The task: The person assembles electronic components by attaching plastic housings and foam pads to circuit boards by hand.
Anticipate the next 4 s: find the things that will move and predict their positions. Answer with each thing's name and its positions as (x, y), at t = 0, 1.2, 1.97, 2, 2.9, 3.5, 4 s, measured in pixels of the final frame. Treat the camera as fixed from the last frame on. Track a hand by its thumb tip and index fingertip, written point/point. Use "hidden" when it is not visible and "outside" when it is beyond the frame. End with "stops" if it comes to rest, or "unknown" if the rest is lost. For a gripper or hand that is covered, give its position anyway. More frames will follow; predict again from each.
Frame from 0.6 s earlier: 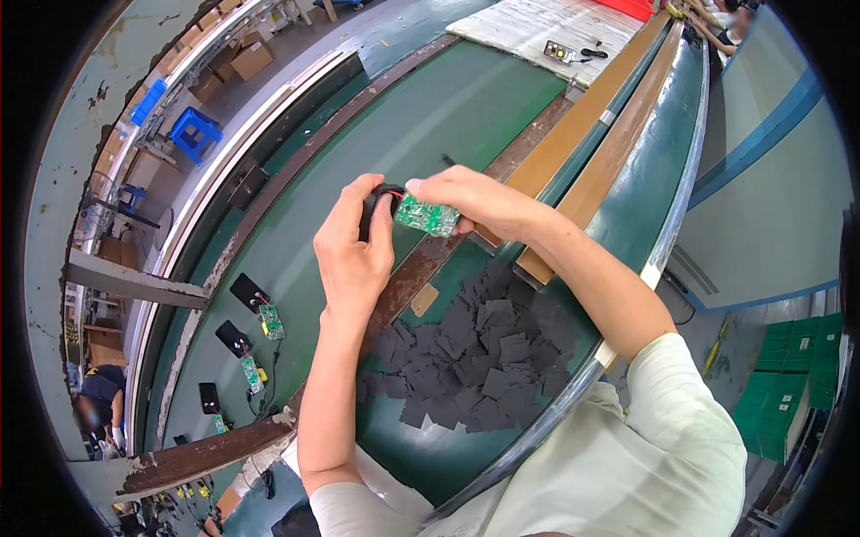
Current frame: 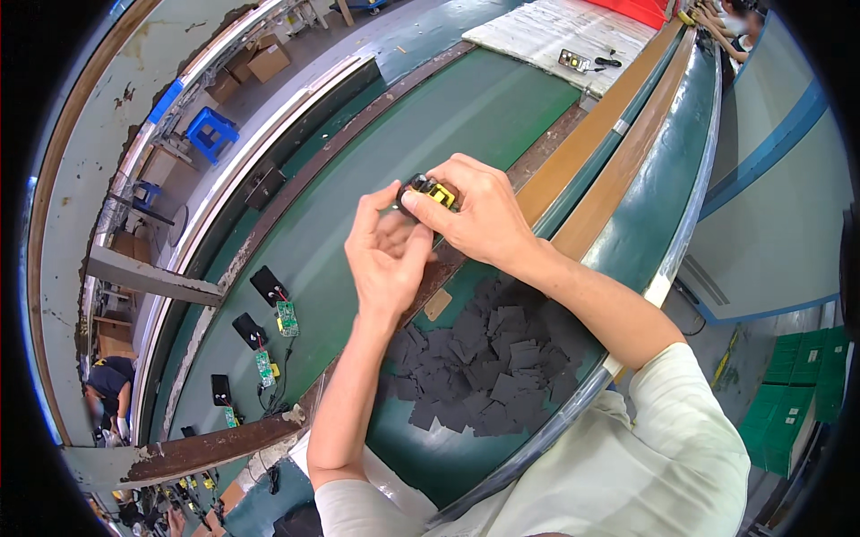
black plastic housing with wired circuit board: (429, 196) (578, 188) stops
black plastic housing with wired circuit board: (277, 299) (254, 200) (366, 192) (370, 190) (416, 213) (421, 197) (532, 63)
dark gray square foam pad: hidden (449, 250) (427, 258) (436, 252) hidden hidden hidden
left hand: (413, 214)/(401, 191) (252, 200)/(249, 193) (370, 210)/(360, 184) (376, 212)/(364, 182) (397, 201)/(392, 187) (412, 212)/(394, 185) (354, 214)/(356, 172)
right hand: (413, 203)/(424, 181) (458, 285)/(470, 273) (419, 257)/(415, 256) (421, 241)/(416, 239) (418, 185)/(428, 215) (410, 203)/(415, 170) (510, 83)/(524, 41)

